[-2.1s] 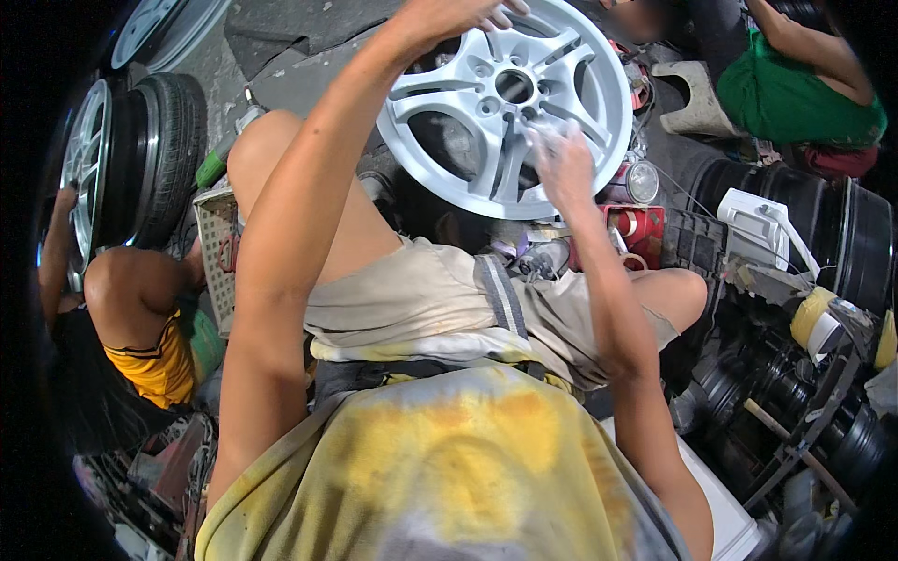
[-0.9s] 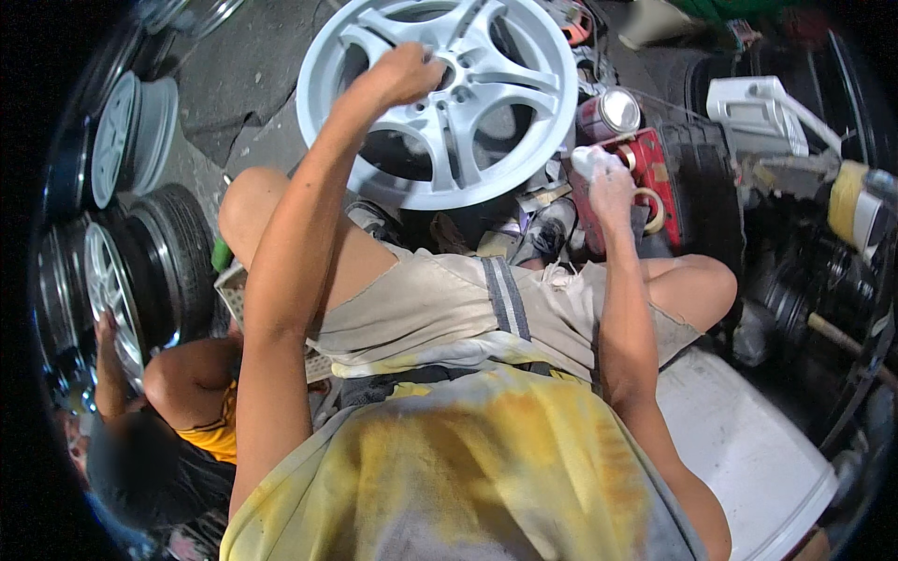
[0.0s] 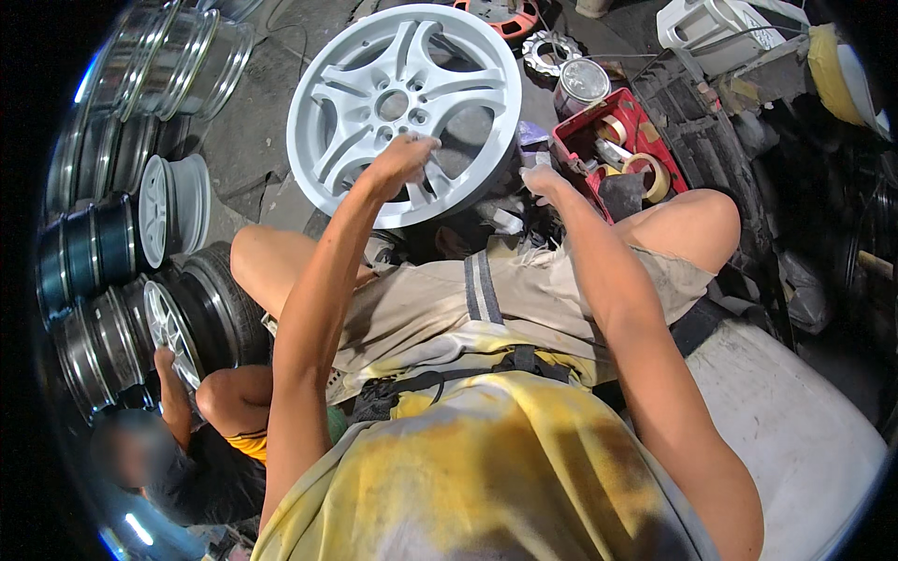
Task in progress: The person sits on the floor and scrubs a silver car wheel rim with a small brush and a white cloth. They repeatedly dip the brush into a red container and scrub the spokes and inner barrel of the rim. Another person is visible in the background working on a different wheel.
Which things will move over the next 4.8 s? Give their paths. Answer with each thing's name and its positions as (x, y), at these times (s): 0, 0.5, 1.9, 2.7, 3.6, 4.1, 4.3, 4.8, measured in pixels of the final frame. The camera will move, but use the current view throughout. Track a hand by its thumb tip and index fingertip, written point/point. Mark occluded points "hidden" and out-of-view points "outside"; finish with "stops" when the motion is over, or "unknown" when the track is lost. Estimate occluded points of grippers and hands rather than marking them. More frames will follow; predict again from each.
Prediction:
small white sanding cloth: (535, 180) (528, 174) (413, 195) (399, 145) (419, 194) (403, 160) (392, 163) (418, 193)
left hand: (435, 141)/(435, 147) (495, 168)/(489, 175) (398, 206)/(416, 196) (384, 161)/(409, 148) (414, 218)/(427, 206) (404, 186)/(411, 173) (403, 173)/(400, 157) (426, 192)/(418, 203)
right hand: (518, 168)/(528, 177) (538, 170)/(541, 165) (549, 74)/(555, 70) (552, 85)/(559, 84) (534, 89)/(536, 86) (536, 97)/(544, 98) (540, 98)/(550, 99) (520, 109)/(526, 105)

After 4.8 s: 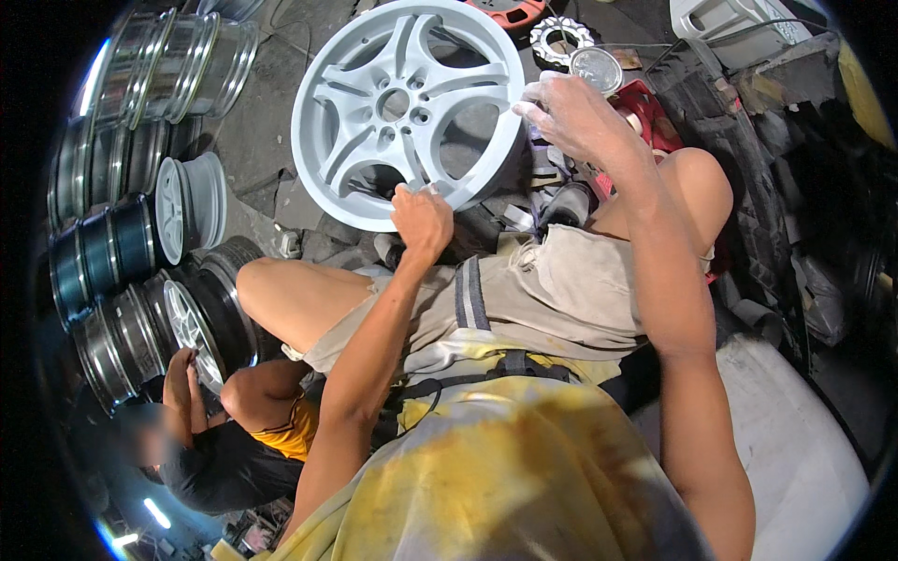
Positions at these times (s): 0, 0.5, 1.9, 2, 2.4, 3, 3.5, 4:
small white sanding cloth: (425, 192) (423, 189) (433, 195) (432, 190) (434, 198) (435, 198) (426, 189) (453, 232)
left hand: (433, 192)/(426, 202) (434, 187)/(425, 198) (440, 196)/(432, 201) (441, 195)/(433, 200) (441, 199)/(433, 205) (442, 200)/(434, 206) (432, 199)/(420, 201) (449, 210)/(452, 227)
right hand: (521, 108)/(529, 103) (534, 108)/(548, 111) (521, 107)/(533, 107) (523, 107)/(536, 107) stops

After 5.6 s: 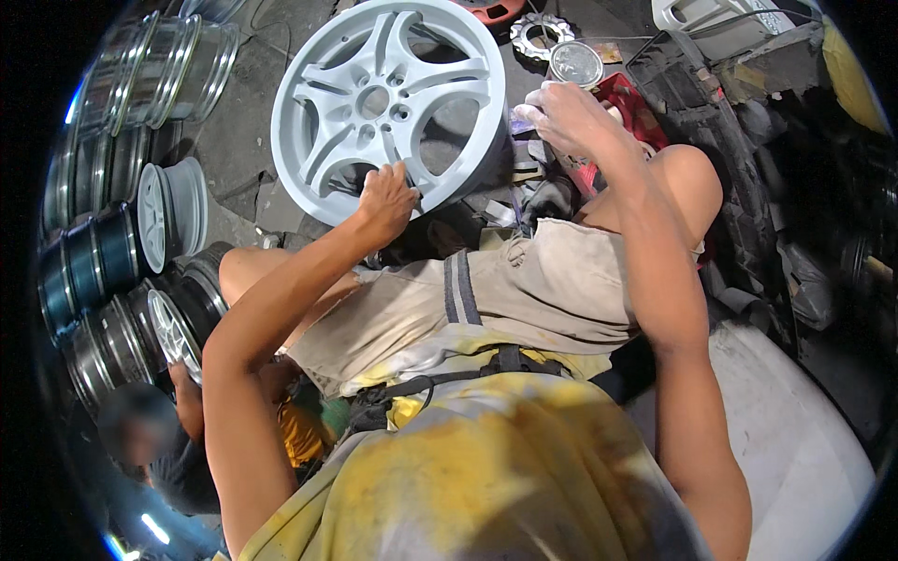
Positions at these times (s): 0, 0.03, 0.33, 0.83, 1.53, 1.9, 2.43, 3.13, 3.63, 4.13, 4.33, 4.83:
small white sanding cloth: (410, 185) (410, 188) (409, 186) (397, 165) (394, 151) (384, 139) (422, 197) (415, 172) (436, 189) (394, 118) (442, 144) (424, 124)
left hand: (404, 204)/(406, 198) (404, 204)/(407, 199) (400, 205)/(403, 197) (384, 177)/(397, 167) (378, 165)/(397, 148) (374, 162)/(394, 137) (402, 212)/(422, 200) (395, 189)/(415, 175) (430, 193)/(424, 188) (370, 117)/(380, 104) (355, 153)/(344, 148) (318, 118)/(315, 111)
right hand: (523, 111)/(537, 115) (523, 110)/(538, 115) (527, 114)/(539, 118) (527, 114)/(540, 118) (533, 117)/(549, 122) (516, 114)/(530, 115) (510, 119)/(517, 116) (527, 117)/(542, 120) (513, 135)/(527, 135) (395, 106)/(394, 120) (432, 146)/(439, 134) (421, 138)/(430, 136)

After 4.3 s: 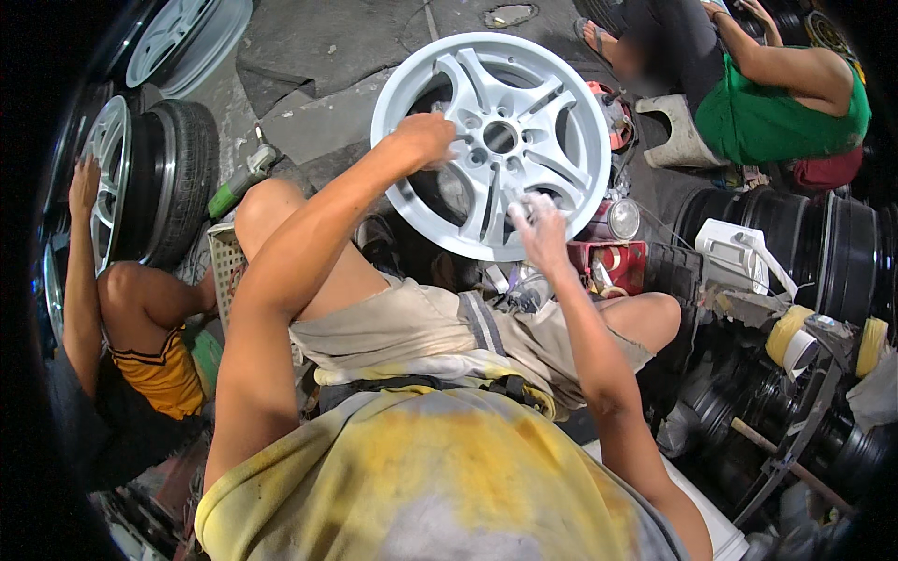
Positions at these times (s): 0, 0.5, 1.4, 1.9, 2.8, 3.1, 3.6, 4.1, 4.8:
small white sanding cloth: (522, 212) (506, 178) (506, 192) (506, 190) (504, 180) (502, 189) (504, 174) (507, 182) (523, 178)
left hand: (453, 159)/(439, 143) (460, 107)/(453, 94) (445, 84)/(436, 74) (448, 88)/(444, 72) (453, 90)/(448, 77) (449, 92)/(443, 78) (449, 94)/(443, 79) (457, 88)/(452, 77) (485, 185)/(488, 182)
right hand: (516, 208)/(524, 202) (497, 187)/(500, 189) (500, 203)/(505, 201) (502, 194)/(505, 191) (497, 186)/(501, 181) (499, 191)/(498, 191) (496, 175)/(499, 179) (504, 182)/(512, 183) (524, 190)/(514, 176)

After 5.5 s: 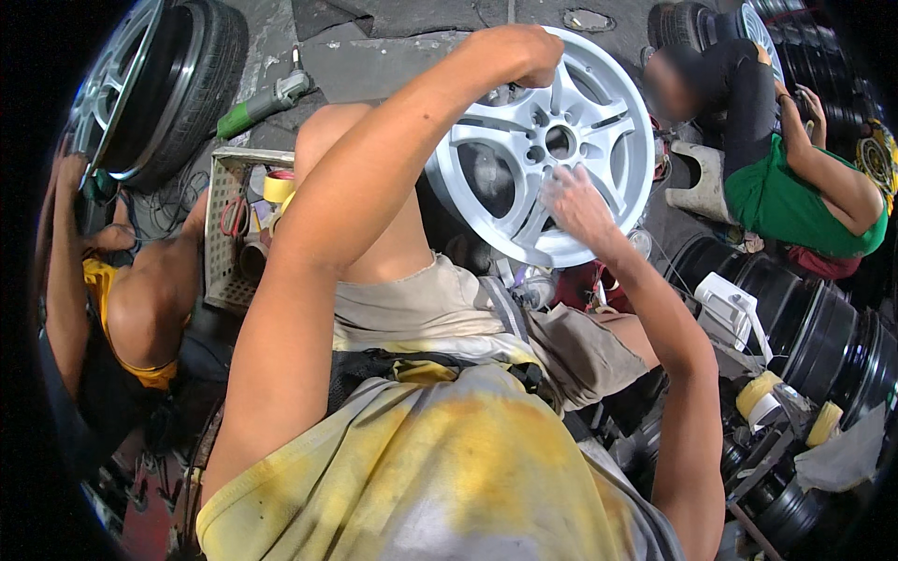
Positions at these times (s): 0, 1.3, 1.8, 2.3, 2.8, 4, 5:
small white sanding cloth: (553, 182) (550, 184) (558, 178) (558, 172) (555, 185) (529, 230) (548, 207)
left hand: (521, 68)/(534, 66) (530, 81)/(542, 78) (527, 78)/(541, 73) (528, 81)/(545, 77) (534, 83)/(539, 81) (542, 87)/(543, 82) (542, 86)/(542, 82)
right hand: (555, 207)/(546, 198) (551, 205)/(547, 192) (554, 193)/(558, 185) (558, 185)/(560, 183) (556, 201)/(558, 195) (528, 243)/(528, 236) (562, 221)/(548, 206)

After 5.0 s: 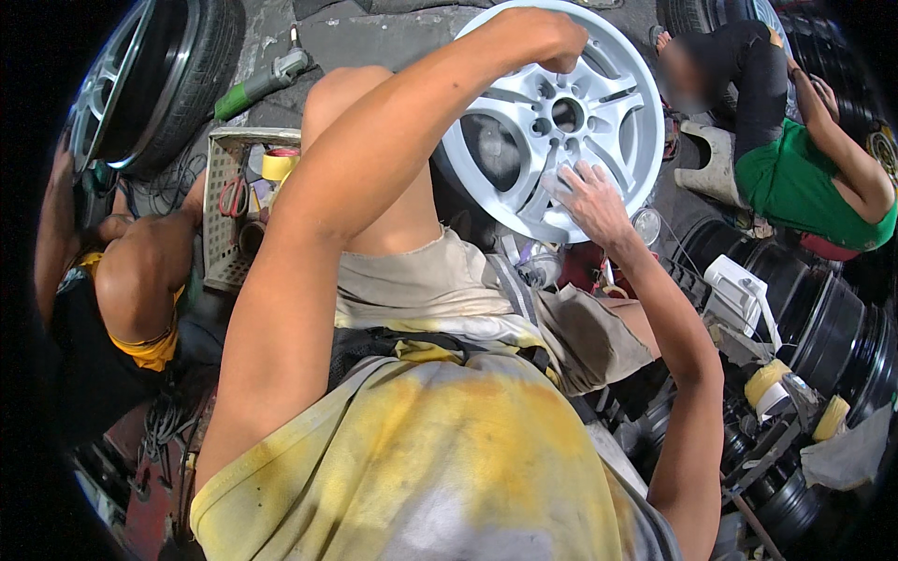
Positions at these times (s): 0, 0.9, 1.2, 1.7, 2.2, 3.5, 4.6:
small white sanding cloth: (556, 182) (536, 217) (558, 160) (537, 214) (561, 165) (557, 172) (544, 207)
left hand: (549, 57)/(549, 54) (536, 56)/(533, 58) (537, 57)/(534, 57) (541, 56)/(543, 54) (542, 59)/(541, 56) (534, 50)/(530, 55) (546, 52)/(543, 55)
right hand: (570, 197)/(556, 181) (550, 233)/(544, 224) (566, 177)/(554, 163) (557, 227)/(548, 214) (576, 192)/(552, 166) (559, 193)/(553, 182) (541, 209)/(539, 196)

